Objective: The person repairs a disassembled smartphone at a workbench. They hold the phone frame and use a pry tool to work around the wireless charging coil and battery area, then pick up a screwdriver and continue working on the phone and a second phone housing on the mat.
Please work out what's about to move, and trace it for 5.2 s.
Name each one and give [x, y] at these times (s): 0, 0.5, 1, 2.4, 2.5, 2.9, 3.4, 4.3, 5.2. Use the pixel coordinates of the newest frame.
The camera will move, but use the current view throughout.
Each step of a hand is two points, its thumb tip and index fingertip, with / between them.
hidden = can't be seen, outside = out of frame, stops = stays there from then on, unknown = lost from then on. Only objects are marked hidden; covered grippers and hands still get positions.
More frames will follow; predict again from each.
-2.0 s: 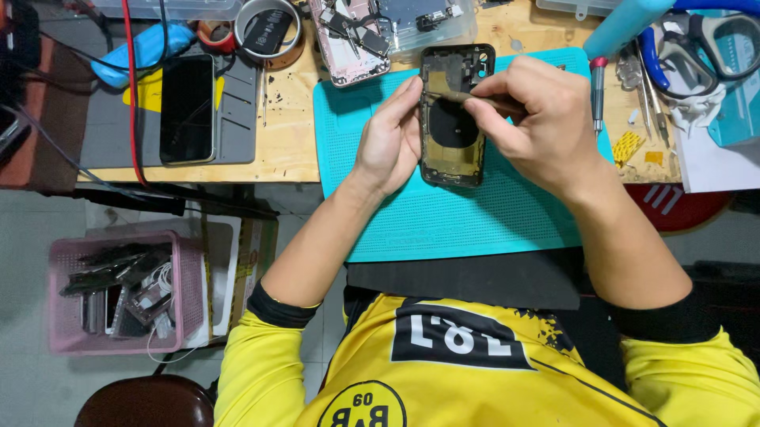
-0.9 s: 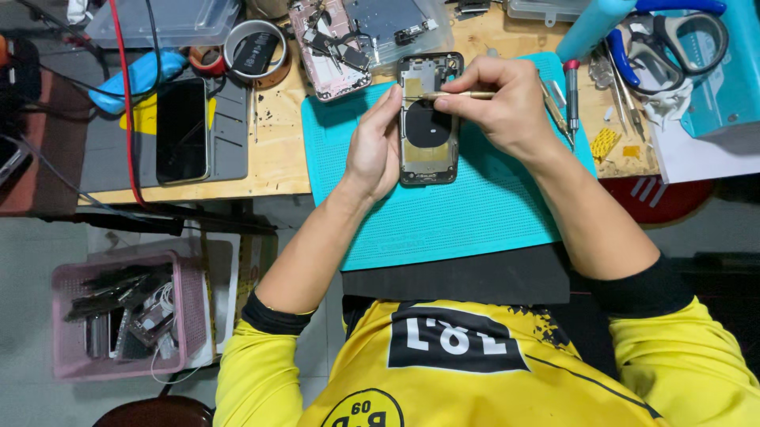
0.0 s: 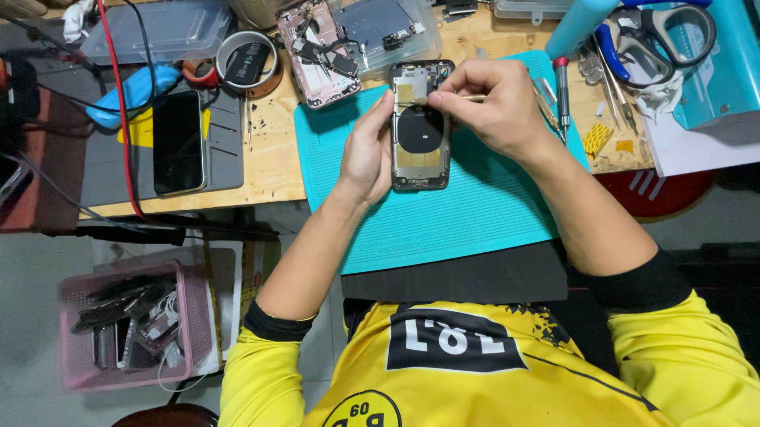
black phone frame with charging coil: [422, 126] [419, 120] [419, 121] [408, 158] [408, 159] [417, 163] [416, 160] [420, 135] [428, 134]
brass precision screwdriver: [458, 98] [452, 98] [451, 98] [433, 127] [433, 128] [448, 134] [555, 102] [492, 71] [526, 61]
left hand: [387, 95]/[414, 84] [382, 91]/[412, 82] [384, 90]/[414, 80] [368, 137]/[401, 127] [368, 139]/[401, 130] [379, 141]/[410, 131] [379, 136]/[421, 129] [375, 106]/[415, 96] [388, 105]/[430, 96]
right hand: [437, 101]/[443, 100] [430, 107]/[441, 95] [438, 83]/[443, 94] [415, 124]/[425, 124] [415, 132]/[426, 124] [434, 131]/[442, 129] [551, 106]/[554, 97] [484, 68]/[485, 76] [520, 52]/[529, 59]

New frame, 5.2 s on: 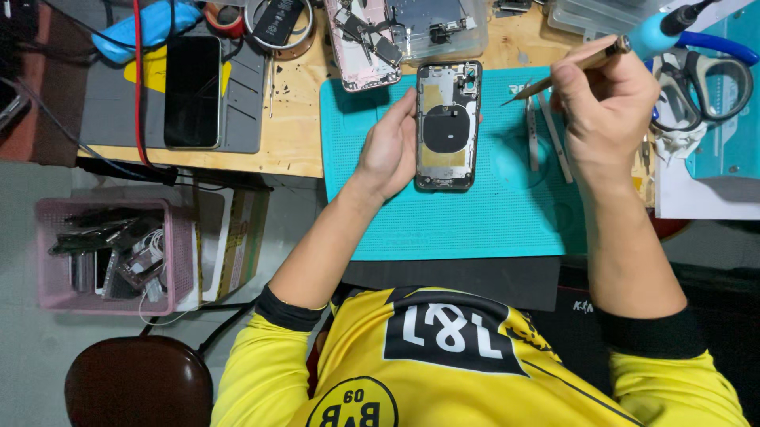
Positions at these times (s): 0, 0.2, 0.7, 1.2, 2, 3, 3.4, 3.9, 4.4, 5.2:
brass precision screwdriver: [564, 74] [508, 108] [476, 135] [475, 135] [472, 130] [473, 117] [467, 123] stops
right hand: [561, 64]/[567, 72] [506, 108]/[515, 99] [464, 140]/[474, 127] [457, 137]/[468, 131] [458, 132]/[467, 123] [455, 122]/[466, 114] [448, 128]/[464, 119] [452, 124]/[462, 120] [444, 127]/[452, 115] [447, 130]/[457, 110]

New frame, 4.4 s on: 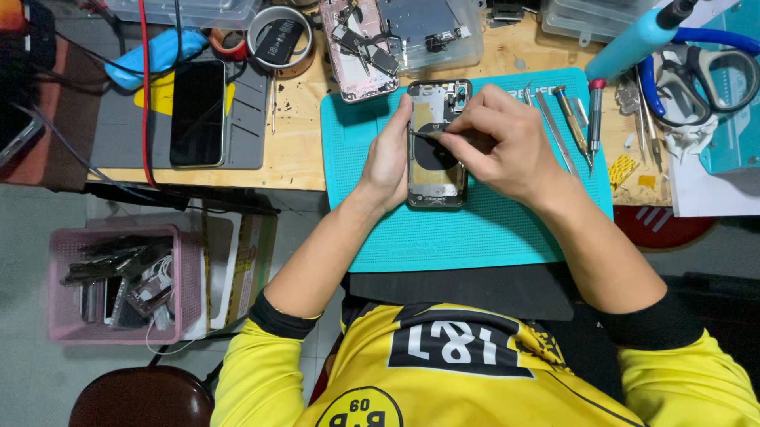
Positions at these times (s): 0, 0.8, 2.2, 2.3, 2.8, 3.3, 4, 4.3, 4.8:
black phone frame with charging coil: [438, 145] [442, 145] [444, 144] [443, 145] [439, 143] [414, 154] [428, 149] [432, 154] [437, 154]
brass precision screwdriver: [461, 138] [465, 135] [473, 137] [479, 135] [573, 106] [568, 86] [539, 63] [525, 72] [538, 65]
left hand: [404, 96]/[450, 100] [407, 96]/[453, 99] [408, 98]/[456, 100] [409, 97]/[455, 98] [401, 86]/[458, 89] [380, 118]/[426, 107] [389, 123]/[425, 116] [396, 126]/[430, 120] [403, 124]/[438, 118]
right hand: [446, 139]/[453, 128] [449, 142]/[458, 123] [464, 146]/[461, 133] [469, 145]/[468, 132] [570, 108]/[574, 97] [564, 84]/[566, 82] [526, 60]/[530, 60] [512, 74]/[516, 74] [529, 62]/[530, 64]

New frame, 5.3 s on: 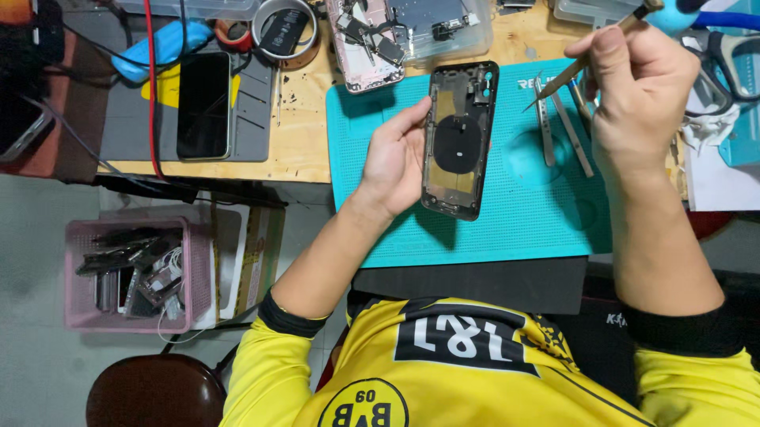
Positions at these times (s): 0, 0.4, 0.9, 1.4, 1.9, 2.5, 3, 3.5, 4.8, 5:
black phone frame with charging coil: [460, 141] [462, 147] [462, 129] [476, 123] [475, 127] [466, 151] [468, 162] [473, 145] [463, 153] [464, 154]
brass precision screwdriver: [588, 57] [600, 79] [563, 73] [527, 112] [533, 111] [561, 99] [558, 101] [558, 105] [484, 150] [484, 149]
left hand: [424, 102]/[463, 105] [428, 104]/[479, 112] [419, 100]/[459, 95] [448, 132]/[470, 89] [442, 135]/[465, 91] [427, 136]/[462, 106] [429, 142]/[475, 108] [426, 135]/[469, 98] [422, 114]/[455, 108] [425, 114]/[456, 107]
right hand: [607, 36]/[580, 58] [606, 69]/[604, 81] [554, 85]/[549, 70] [490, 121]/[499, 98] [494, 123]/[499, 114] [526, 100]/[528, 108] [525, 102]/[526, 112] [524, 110]/[527, 115] [479, 158]/[478, 139] [476, 159]/[472, 140]

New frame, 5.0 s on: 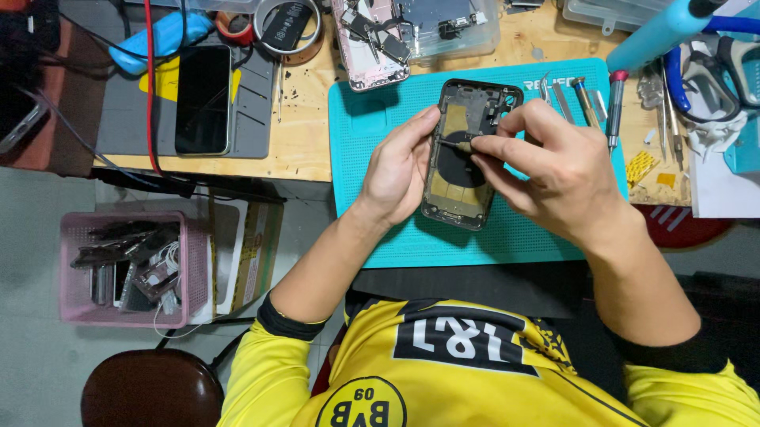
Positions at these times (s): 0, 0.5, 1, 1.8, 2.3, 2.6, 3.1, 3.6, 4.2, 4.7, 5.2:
black phone frame with charging coil: [468, 154] [468, 156] [457, 150] [451, 141] [454, 141] [455, 140] [457, 140] [457, 140] [459, 139] [429, 143] [421, 146]
brass precision screwdriver: [489, 151] [490, 152] [478, 144] [472, 137] [474, 136] [474, 134] [476, 135] [477, 136] [487, 135] [582, 89] [577, 72]
left hand: [430, 113]/[461, 107] [430, 113]/[463, 108] [428, 112]/[455, 110] [418, 103]/[455, 106] [420, 104]/[455, 103] [421, 104]/[454, 102] [421, 105]/[454, 102] [423, 105]/[456, 102] [424, 104]/[463, 102] [400, 107]/[441, 99] [390, 108]/[435, 103]
right hand: [480, 160]/[478, 142] [482, 161]/[481, 141] [463, 149]/[469, 137] [456, 145]/[461, 130] [459, 141]/[464, 126] [458, 139]/[466, 125] [459, 143]/[471, 129] [461, 146]/[473, 124] [476, 142]/[483, 125] [579, 92]/[587, 90] [571, 72]/[577, 63]

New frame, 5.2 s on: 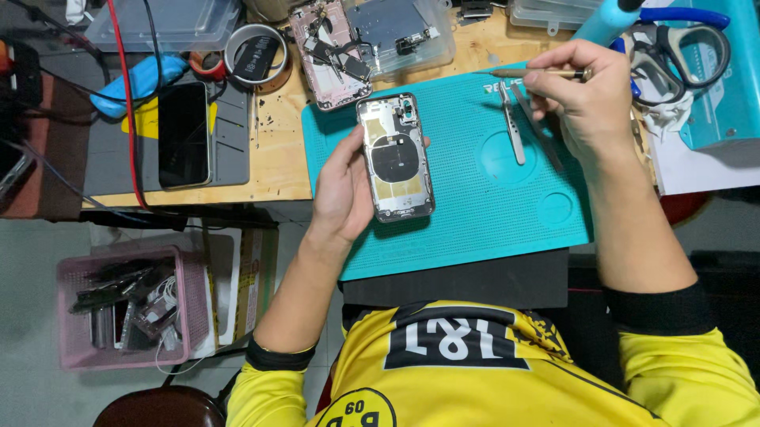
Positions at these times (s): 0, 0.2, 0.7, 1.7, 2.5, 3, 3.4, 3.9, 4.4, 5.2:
black phone frame with charging coil: [395, 158] [394, 158] [385, 159] [407, 145] [424, 152] stops
brass precision screwdriver: [534, 74] [532, 54] [496, 41] [519, 41] [449, 146] [451, 154] [447, 162] stops
left hand: [362, 126]/[404, 116] [359, 127]/[401, 116] [344, 130]/[390, 118] [370, 111]/[416, 105] [384, 107]/[415, 103] [385, 105]/[418, 103] [381, 106]/[418, 105] stops
right hand: [528, 74]/[533, 65] [532, 58]/[535, 43] [492, 39]/[499, 30] [512, 28]/[516, 34] [448, 150]/[441, 138] [451, 156]/[446, 146] [444, 164]/[439, 155] stops

